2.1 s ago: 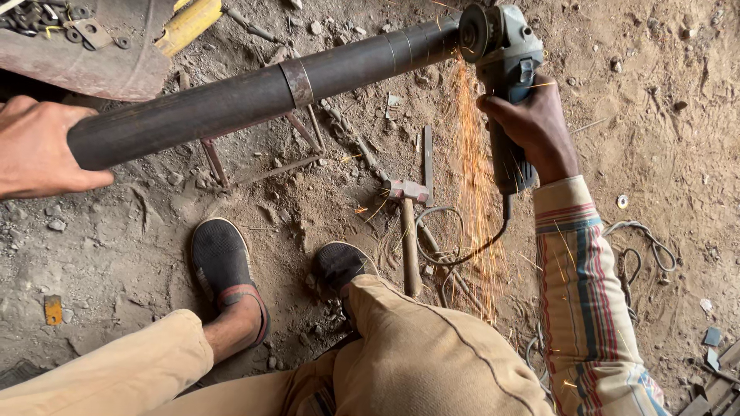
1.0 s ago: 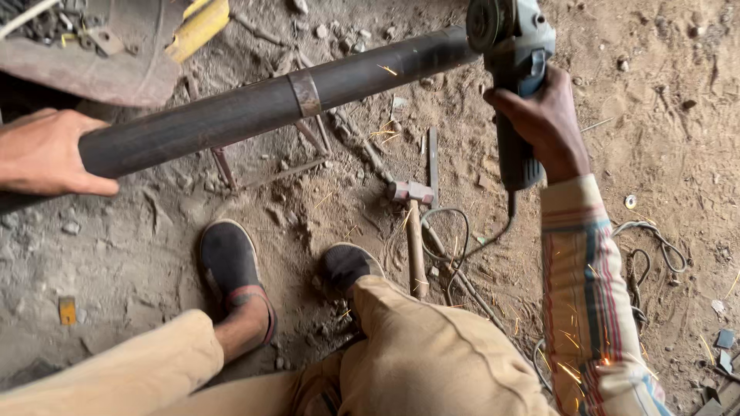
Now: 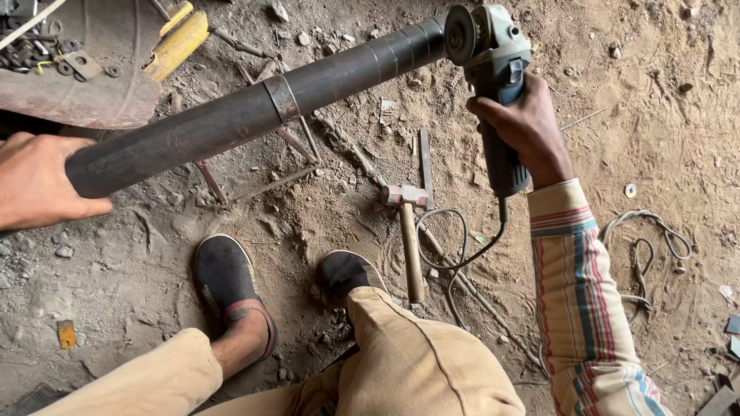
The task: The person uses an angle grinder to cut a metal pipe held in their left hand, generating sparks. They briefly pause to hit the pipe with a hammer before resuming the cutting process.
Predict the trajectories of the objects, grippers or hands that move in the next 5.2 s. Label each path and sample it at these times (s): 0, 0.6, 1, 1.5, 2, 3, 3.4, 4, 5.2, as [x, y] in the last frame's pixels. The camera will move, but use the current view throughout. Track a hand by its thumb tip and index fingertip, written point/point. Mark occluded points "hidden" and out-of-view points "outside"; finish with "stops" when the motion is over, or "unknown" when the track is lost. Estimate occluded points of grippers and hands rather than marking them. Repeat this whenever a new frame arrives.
corded angle grinder: [499, 92] [501, 94] [502, 92] [500, 91] [500, 94] [499, 95] [500, 102] [497, 101] [495, 141]
left hand: [128, 207]/[119, 151] [129, 208]/[121, 155] [127, 209]/[116, 152] [130, 208]/[119, 147] [129, 213]/[126, 151] [132, 222]/[132, 170] [130, 223]/[129, 185] [128, 226]/[127, 196] [121, 213]/[114, 163]
right hand: [473, 108]/[493, 91] [475, 109]/[494, 89] [474, 107]/[496, 84] [474, 109]/[502, 84] [473, 110]/[502, 85] [472, 115]/[512, 81] [472, 119]/[510, 86] [471, 118]/[508, 87] [472, 150]/[487, 134]

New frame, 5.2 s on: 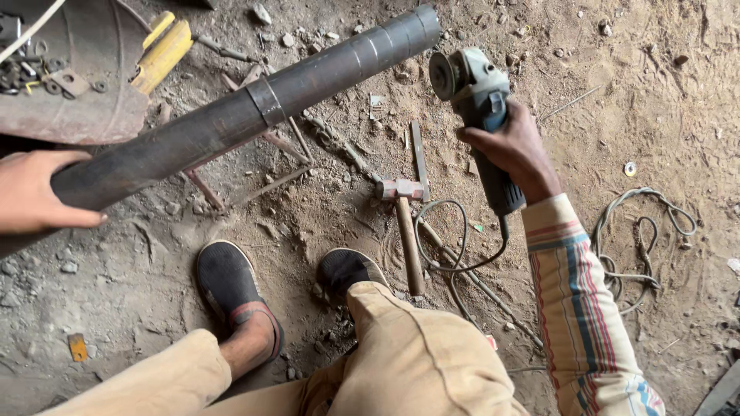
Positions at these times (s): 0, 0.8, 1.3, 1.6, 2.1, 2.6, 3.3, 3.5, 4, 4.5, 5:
corded angle grinder: [486, 125] [485, 82] [485, 82] [485, 79] [487, 84] [486, 80] [487, 87] [488, 89] [489, 85] [489, 93] [487, 66]
left hand: [123, 220]/[112, 172] [141, 219]/[134, 169] [123, 198]/[93, 161] [112, 192]/[90, 165] [120, 194]/[99, 160] [120, 200]/[97, 161] [125, 201]/[105, 159] [127, 202]/[107, 160] [132, 206]/[112, 163] [136, 208]/[118, 161] [126, 204]/[106, 162]
right hand: [463, 135]/[478, 119] [459, 95]/[488, 70] [460, 98]/[492, 70] [461, 99]/[480, 74] [463, 105]/[487, 79] [460, 100]/[478, 74] [462, 107]/[481, 82] [463, 108]/[488, 82] [465, 104]/[501, 71] [463, 111]/[491, 84] [462, 86]/[497, 51]

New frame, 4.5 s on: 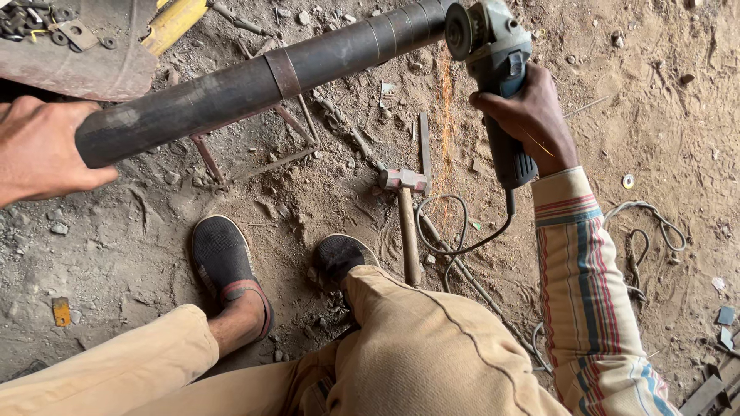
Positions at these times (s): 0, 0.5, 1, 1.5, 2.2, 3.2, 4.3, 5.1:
corded angle grinder: [502, 87] [503, 58] [504, 68] [500, 91] [497, 99] [499, 88] [495, 129] [501, 80]
left hand: [133, 169]/[118, 120] [123, 165]/[104, 120] [118, 160]/[89, 124] [129, 166]/[108, 122] [139, 179]/[127, 125] [135, 185]/[132, 132] [136, 185]/[138, 130] [141, 165]/[126, 137]
right hand: [475, 102]/[504, 78] [476, 76]/[513, 44] [479, 88]/[501, 66] [478, 110]/[514, 82] [468, 116]/[492, 96] [472, 104]/[495, 82] [469, 136]/[485, 121] [476, 92]/[509, 69]

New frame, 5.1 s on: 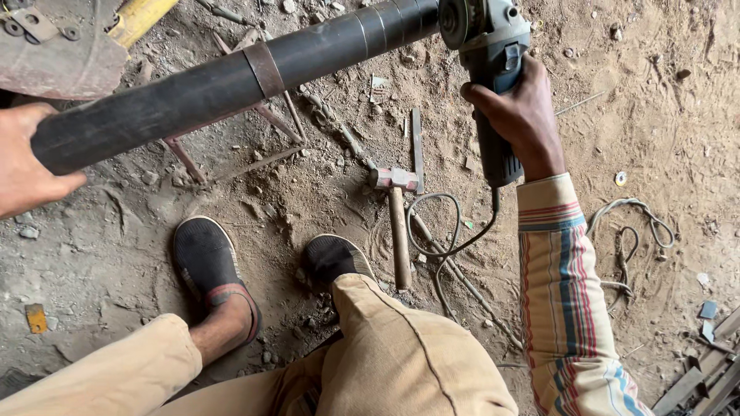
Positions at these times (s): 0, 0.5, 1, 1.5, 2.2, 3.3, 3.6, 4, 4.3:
dark metal pipe: [224, 84] [226, 86] [225, 88] [210, 93] [216, 94] stops
corded angle grinder: [494, 80] [495, 81] [488, 118] [483, 198] [493, 80] [488, 119] [501, 121] [477, 79] [471, 98]
left hand: [112, 170]/[93, 141] [112, 166]/[91, 137] [112, 170]/[91, 130] [94, 196]/[90, 146] [85, 168]/[61, 127] [90, 189]/[87, 156] [99, 191]/[98, 157] [94, 192]/[100, 156] [93, 182]/[68, 119]
right hand: [468, 93]/[503, 68] [471, 97]/[499, 72] [468, 129]/[491, 108] [469, 193]/[472, 190] [480, 85]/[488, 78] [494, 105]/[466, 105] [497, 127]/[482, 124] [484, 80]/[440, 79] [468, 89]/[438, 90]

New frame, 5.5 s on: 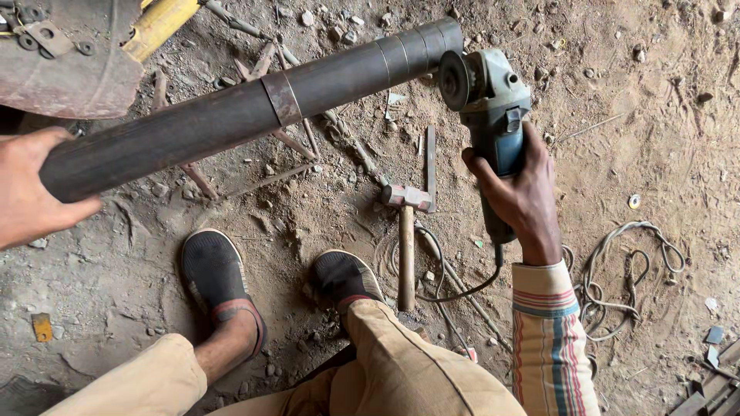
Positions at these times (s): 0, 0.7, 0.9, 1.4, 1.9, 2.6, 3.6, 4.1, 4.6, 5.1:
corded angle grinder: [496, 139] [500, 140] [500, 140] [500, 139] [498, 140] [491, 149] [488, 153] [489, 148] [490, 149] [498, 139]
left hand: [101, 200]/[84, 166] [98, 202]/[85, 166] [102, 208]/[91, 150] [98, 210]/[85, 165] [92, 212]/[79, 163] stops
right hand: [469, 157]/[503, 131] [471, 159]/[498, 139] [472, 158]/[501, 133] [472, 154]/[500, 134] [473, 156]/[508, 125] [468, 166]/[494, 145] [464, 168]/[493, 142] [466, 167]/[497, 139] stops

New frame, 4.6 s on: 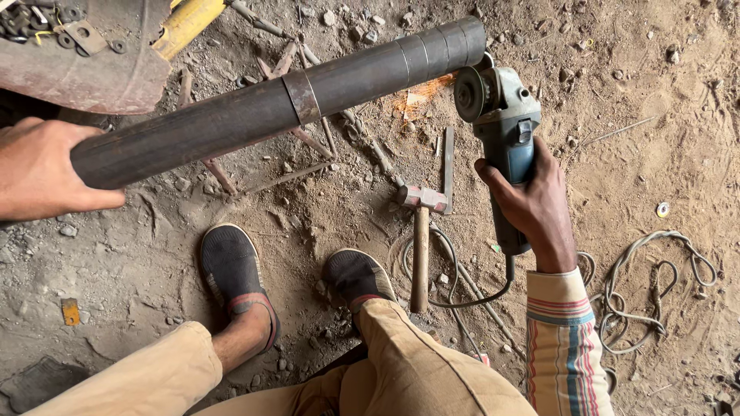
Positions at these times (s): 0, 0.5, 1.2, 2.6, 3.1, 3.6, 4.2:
corded angle grinder: [508, 153] [516, 143] [520, 139] [529, 120] [527, 131] stops
left hand: [114, 204]/[104, 160] [117, 203]/[105, 163] [121, 200]/[101, 150] [116, 201]/[110, 149] [124, 188]/[104, 143] [119, 196]/[105, 156] [119, 189]/[98, 152]
right hand: [480, 170]/[516, 142] [488, 161]/[514, 136] [494, 159]/[521, 133] [498, 142]/[529, 114] [497, 152]/[529, 126] stops

